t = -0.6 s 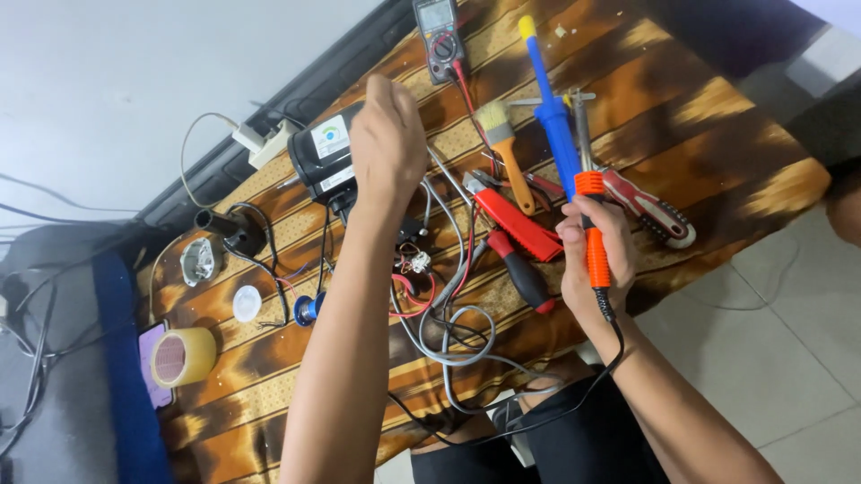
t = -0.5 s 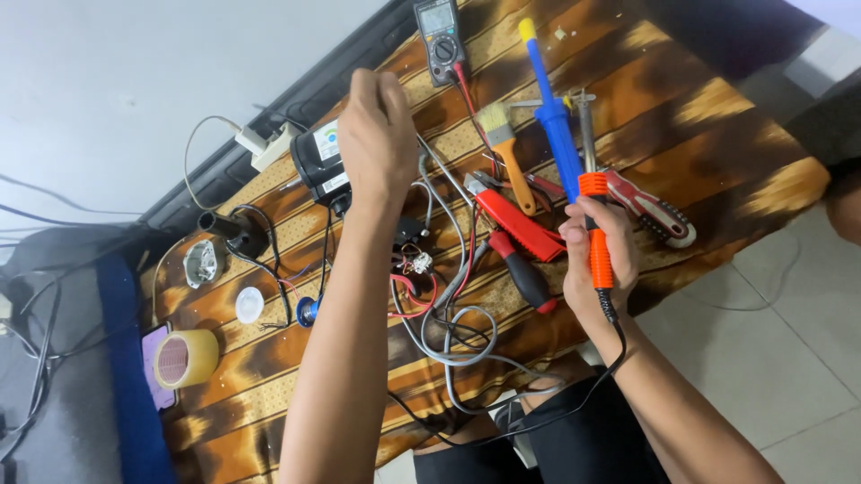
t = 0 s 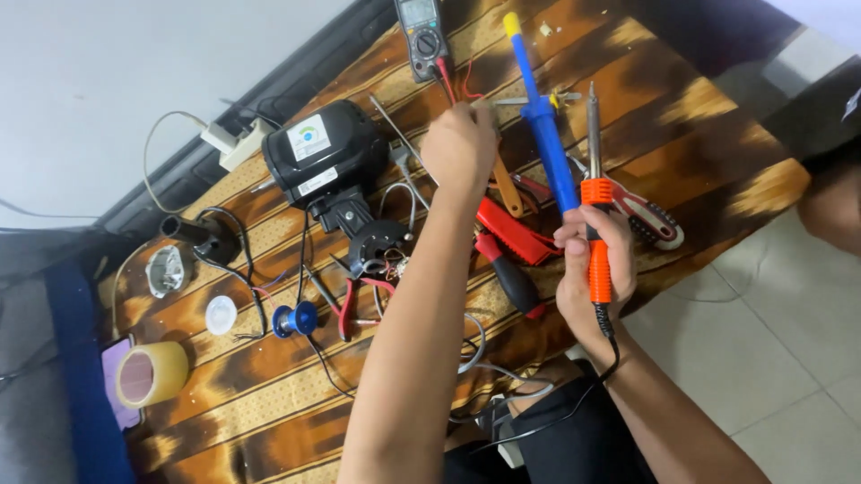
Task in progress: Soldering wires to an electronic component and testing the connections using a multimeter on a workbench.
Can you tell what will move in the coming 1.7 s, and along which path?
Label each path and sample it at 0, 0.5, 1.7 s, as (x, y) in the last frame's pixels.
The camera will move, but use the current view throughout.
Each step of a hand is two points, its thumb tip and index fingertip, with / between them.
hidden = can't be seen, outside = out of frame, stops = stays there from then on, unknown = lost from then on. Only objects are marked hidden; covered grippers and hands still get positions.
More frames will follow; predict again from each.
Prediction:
orange soldering iron: (597, 215) (565, 218) (465, 350)
left hand: (481, 106)/(475, 125) (331, 288)/(338, 277) (384, 283)/(383, 281)
right hand: (578, 236)/(582, 209) (552, 247)/(558, 211) (468, 358)/(455, 333)

